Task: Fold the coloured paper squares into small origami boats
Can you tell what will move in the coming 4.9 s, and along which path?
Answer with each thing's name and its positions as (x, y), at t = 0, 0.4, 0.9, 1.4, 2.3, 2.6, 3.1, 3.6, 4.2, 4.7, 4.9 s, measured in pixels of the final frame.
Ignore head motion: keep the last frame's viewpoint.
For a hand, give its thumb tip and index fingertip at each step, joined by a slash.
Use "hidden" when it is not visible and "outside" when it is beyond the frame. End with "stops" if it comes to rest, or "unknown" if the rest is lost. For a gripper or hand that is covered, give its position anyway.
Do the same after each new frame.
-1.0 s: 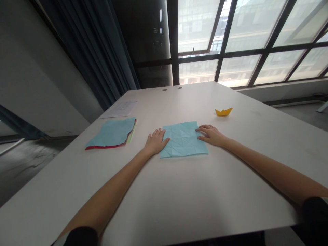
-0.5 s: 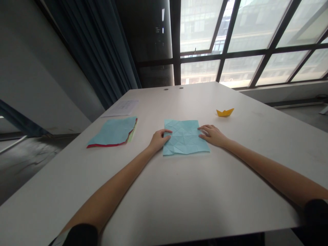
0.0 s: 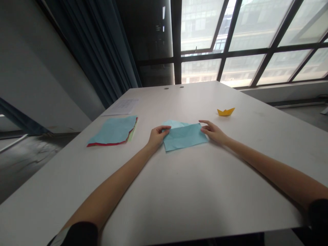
left hand: (170, 132)/(170, 128) (172, 133)/(171, 128) (169, 126)/(167, 126) (170, 134)/(170, 128) (185, 146)/(181, 134) (184, 148)/(178, 133) unknown
right hand: (201, 129)/(199, 122) (201, 131)/(201, 131) (205, 124)/(204, 121) (199, 135)/(197, 132) (194, 143)/(187, 136) (194, 145)/(190, 133) (200, 148)/(193, 132) (202, 142)/(197, 137) (203, 125)/(206, 129) (207, 130)/(203, 121) (207, 134)/(197, 131)

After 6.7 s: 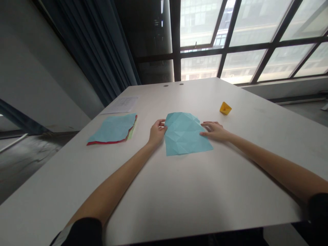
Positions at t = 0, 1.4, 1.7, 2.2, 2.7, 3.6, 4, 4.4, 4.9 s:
light blue creased paper square: (185, 135) (190, 139) (190, 140) (190, 140) (188, 140) (188, 141) (188, 141) (187, 139) (191, 137)
left hand: (168, 128)/(166, 122) (170, 135)/(175, 136) (184, 139)/(183, 137) (189, 147)/(184, 132) (178, 152)/(175, 134) (181, 153)/(183, 140) (177, 138)/(179, 139) (172, 123)/(173, 123) (177, 133)/(174, 128)
right hand: (200, 133)/(201, 126) (205, 129)/(200, 131) (196, 139)/(191, 134) (195, 144)/(189, 132) (200, 141)/(194, 129) (199, 141)/(191, 130) (202, 133)/(193, 126) (201, 129)/(199, 128) (203, 125)/(209, 130)

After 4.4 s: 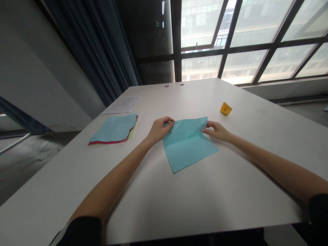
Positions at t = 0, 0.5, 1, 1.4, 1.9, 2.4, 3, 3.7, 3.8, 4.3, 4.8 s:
left hand: (173, 124)/(175, 124) (178, 134)/(176, 129) (178, 147)/(180, 136) (170, 136)/(166, 129) (167, 137)/(164, 131) (166, 135)/(166, 130) (163, 135)/(167, 133) (159, 133)/(166, 133) (159, 133)/(166, 134) (182, 139)/(183, 135) (185, 142)/(182, 132)
right hand: (203, 130)/(200, 129) (204, 126)/(210, 130) (205, 127)/(204, 124) (204, 127)/(201, 127) (205, 133)/(201, 126) (205, 131)/(205, 130) (207, 131)/(205, 129) (212, 131)/(206, 132) (213, 130)/(205, 132) (199, 136)/(197, 136) (196, 146)/(192, 141)

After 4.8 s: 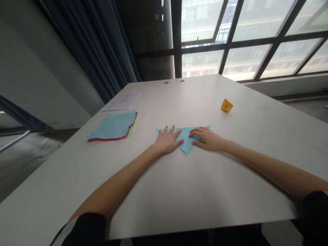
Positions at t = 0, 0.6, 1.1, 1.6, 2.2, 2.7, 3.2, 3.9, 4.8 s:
light blue creased paper square: (186, 138) (188, 142) (191, 148) (193, 133) (204, 142) (202, 141) (201, 140) (202, 142) (194, 134)
left hand: (183, 140)/(180, 129) (170, 134)/(171, 129) (174, 125)/(172, 119) (186, 136)/(181, 128) (191, 140)/(188, 137) (187, 135)/(184, 136) (185, 133)/(184, 135) (184, 135)/(184, 136) (179, 130)/(179, 132)
right hand: (194, 144)/(189, 138) (194, 143)/(190, 133) (194, 143)/(194, 138) (196, 127)/(196, 128) (202, 121)/(202, 121) (203, 119)/(203, 121) (204, 119)/(203, 120) (212, 112)/(213, 114) (199, 126)/(204, 113)

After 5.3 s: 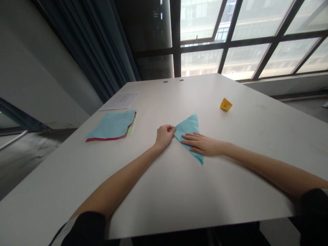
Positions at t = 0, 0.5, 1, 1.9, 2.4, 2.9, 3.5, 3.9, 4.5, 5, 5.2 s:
left hand: (177, 129)/(176, 131) (175, 129)/(175, 131) (174, 129)/(175, 131) (187, 142)/(181, 133) (198, 157)/(182, 133) (196, 157)/(182, 133) (196, 156)/(182, 132) (197, 154)/(183, 131) unknown
right hand: (191, 151)/(181, 142) (199, 167)/(181, 143) (193, 154)/(182, 143) (195, 162)/(184, 137) (193, 142)/(188, 129) (192, 127)/(192, 117) (213, 103)/(215, 103) (223, 105)/(225, 102) (227, 110)/(223, 107) (227, 108)/(223, 106) (226, 106)/(222, 104)

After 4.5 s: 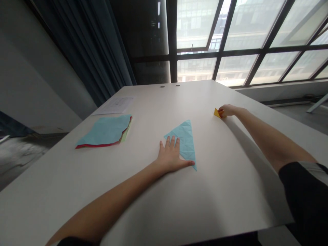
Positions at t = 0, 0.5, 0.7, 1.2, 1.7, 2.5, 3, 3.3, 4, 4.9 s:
light blue creased paper square: (183, 141) (183, 141) (183, 141) (183, 141) (183, 141) (182, 146) (182, 147) (184, 147) (186, 155) (175, 140)
right hand: (222, 116)/(218, 113) (222, 115)/(218, 112) (221, 112)/(217, 111) (216, 104)/(212, 103) (188, 140)/(182, 135) (194, 134)/(192, 130) (194, 135)/(192, 131) (194, 134)/(191, 130) (189, 137)/(188, 138) (195, 133)/(191, 133)

